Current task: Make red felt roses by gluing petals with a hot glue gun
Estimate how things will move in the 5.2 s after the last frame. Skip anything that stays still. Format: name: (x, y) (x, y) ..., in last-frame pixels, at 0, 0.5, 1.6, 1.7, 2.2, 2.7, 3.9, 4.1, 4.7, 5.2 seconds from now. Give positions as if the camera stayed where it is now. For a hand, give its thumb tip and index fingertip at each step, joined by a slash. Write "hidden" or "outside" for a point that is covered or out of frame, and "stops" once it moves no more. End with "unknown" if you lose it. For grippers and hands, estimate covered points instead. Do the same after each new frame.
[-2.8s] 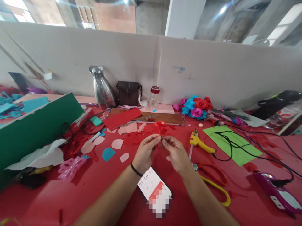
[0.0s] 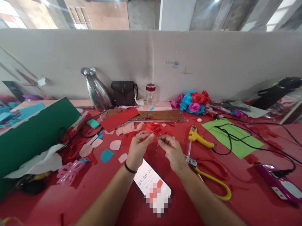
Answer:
red felt rose: (154, 129) (153, 130) (152, 129) (151, 130) (155, 129) (156, 136) (155, 134) (155, 129) (158, 130) (159, 132)
left hand: (155, 135)/(154, 138) (157, 138)/(153, 140) (153, 135)/(147, 125) (150, 134)/(145, 125) (155, 137)/(155, 139) (161, 142)/(159, 139) (159, 139)/(155, 137) (156, 137)/(153, 134) (156, 138)/(151, 133) (157, 142)/(154, 135)
right hand: (157, 140)/(157, 142) (156, 142)/(155, 144) (157, 140)/(158, 141) (156, 141)/(157, 142) (157, 141)/(159, 141) (154, 144)/(154, 142) (166, 137)/(163, 138) (160, 139)/(161, 137) (159, 138)/(158, 137) (160, 140)/(160, 138)

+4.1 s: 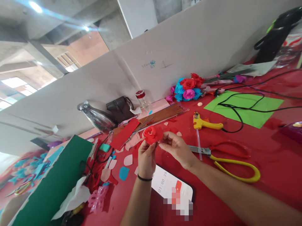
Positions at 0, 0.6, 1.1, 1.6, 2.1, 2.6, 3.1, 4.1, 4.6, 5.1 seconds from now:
red felt rose: (152, 135) (157, 134) (159, 135) (157, 135) (158, 133) (157, 142) (159, 139) (159, 140) (154, 146) (161, 146)
left hand: (156, 142)/(154, 140) (158, 142)/(153, 139) (161, 146)/(156, 140) (163, 145)/(158, 140) (163, 144)/(160, 139) (160, 146)/(159, 147) (162, 144)/(162, 143) (160, 145)/(160, 144) (160, 148)/(159, 151) (167, 150)/(168, 150)
right hand: (159, 144)/(160, 141) (160, 142)/(159, 141) (161, 143)/(162, 140) (161, 142)/(163, 140) (163, 137)/(163, 140) (165, 143)/(161, 145) (163, 142)/(161, 141) (161, 142)/(159, 139) (169, 133)/(165, 136) (165, 136)/(165, 138)

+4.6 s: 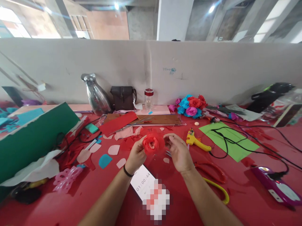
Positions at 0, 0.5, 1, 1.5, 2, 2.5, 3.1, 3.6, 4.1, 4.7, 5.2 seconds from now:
red felt rose: (151, 144) (158, 147) (152, 140) (148, 132) stops
yellow hot glue gun: (195, 141) (195, 141) (195, 141) (192, 139) (194, 137) (170, 141) (166, 141) (166, 143) (165, 144) (164, 146) (166, 143)
left hand: (158, 147)/(154, 150) (163, 152)/(161, 153) (159, 148)/(155, 149) (150, 138)/(150, 140) (145, 138)/(147, 142) (146, 140)/(148, 145) stops
right hand: (169, 137)/(164, 139) (166, 138)/(163, 140) (174, 134)/(173, 138) (198, 139)/(196, 136) (196, 141)/(197, 137) (165, 147)/(167, 149) (160, 146)/(165, 148) (160, 147)/(167, 149) (161, 149)/(166, 149) (160, 149)/(165, 150) (161, 148)/(167, 148)

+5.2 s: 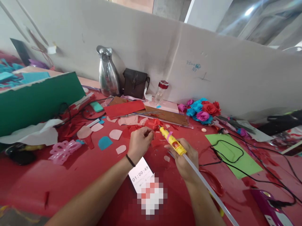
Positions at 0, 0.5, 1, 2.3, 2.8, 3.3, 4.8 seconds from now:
red felt rose: (154, 125) (155, 126) (158, 126) (156, 125) (156, 125) (156, 125) (132, 106)
yellow hot glue gun: (174, 142) (173, 143) (171, 144) hidden (171, 145) hidden (200, 149)
left hand: (152, 132)/(153, 138) (153, 134)/(154, 140) (153, 134)/(153, 140) (153, 132)/(154, 136) (152, 133)/(154, 136) (152, 132)/(153, 133) (132, 113)/(131, 114)

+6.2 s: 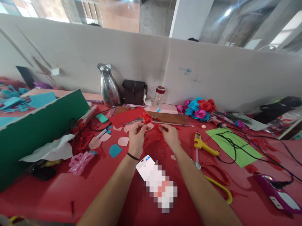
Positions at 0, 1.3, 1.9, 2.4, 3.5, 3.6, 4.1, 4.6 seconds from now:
red felt rose: (147, 118) (152, 122) (165, 126) (165, 127) (158, 125) (158, 125) (159, 128) (155, 125)
left hand: (147, 125)/(147, 126) (157, 129)/(155, 131) (162, 136)/(163, 141) (163, 134)/(164, 140) (159, 134)/(158, 139) (159, 134)/(157, 138) (160, 135)/(155, 133) (160, 133)/(154, 133)
right hand: (160, 128)/(156, 126) (164, 130)/(164, 130) (163, 132)/(164, 131) (166, 131)/(168, 127) (160, 136)/(159, 134) stops

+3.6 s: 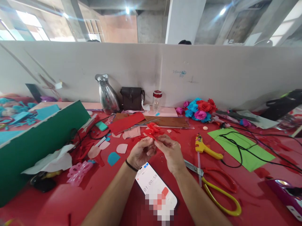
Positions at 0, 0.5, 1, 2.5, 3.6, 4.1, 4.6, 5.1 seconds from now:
red felt rose: (153, 131) (155, 133) (150, 131) (152, 133) (154, 134) (154, 133) (158, 139) (158, 140)
left hand: (154, 140)/(153, 144) (155, 140)/(151, 139) (155, 138)/(150, 139) (155, 140)/(151, 139) (155, 141)/(156, 139) (156, 141)/(157, 138) (156, 144)/(156, 139) (153, 142)/(153, 140)
right hand: (155, 142)/(154, 140) (154, 141)/(153, 141) (154, 141)/(152, 140) (157, 143)/(154, 141) (153, 145)/(152, 147) (155, 144)/(153, 146) (158, 145)/(155, 149) (163, 142)/(161, 141)

